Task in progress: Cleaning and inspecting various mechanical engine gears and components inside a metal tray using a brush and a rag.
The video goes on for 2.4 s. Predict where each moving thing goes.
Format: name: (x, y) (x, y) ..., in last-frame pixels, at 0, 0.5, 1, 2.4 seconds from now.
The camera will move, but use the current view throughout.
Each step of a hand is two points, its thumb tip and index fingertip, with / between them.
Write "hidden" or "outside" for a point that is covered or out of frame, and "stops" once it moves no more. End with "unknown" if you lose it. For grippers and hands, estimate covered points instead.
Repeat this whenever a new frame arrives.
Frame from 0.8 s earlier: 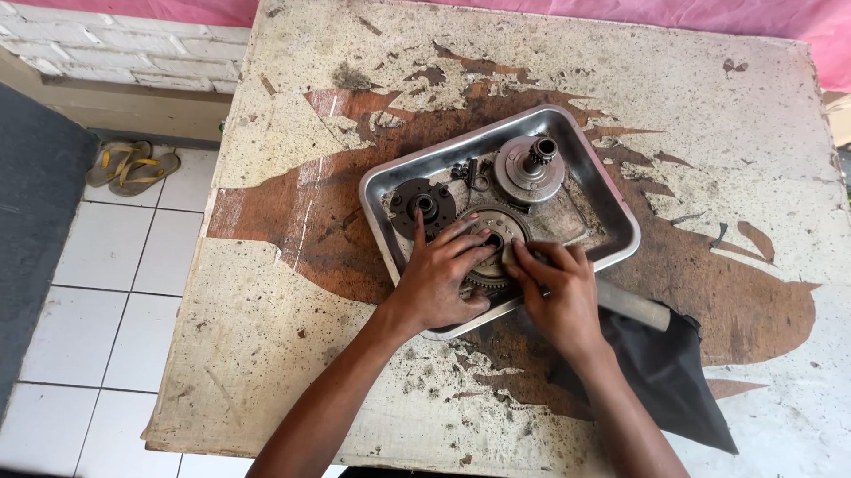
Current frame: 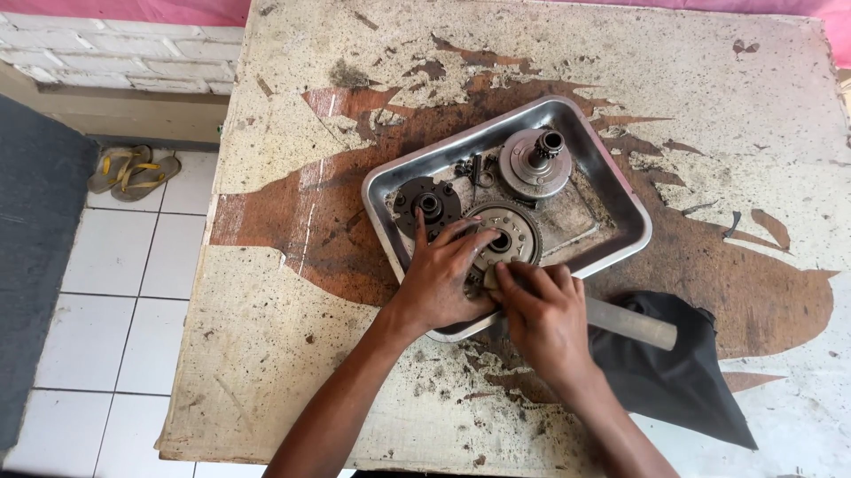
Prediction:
flat metal file: (593, 312) (593, 276) (611, 262) (624, 265)
right hand: (496, 290)/(492, 267) (503, 287)/(486, 268) (528, 281)/(511, 260) (526, 278)/(522, 251)

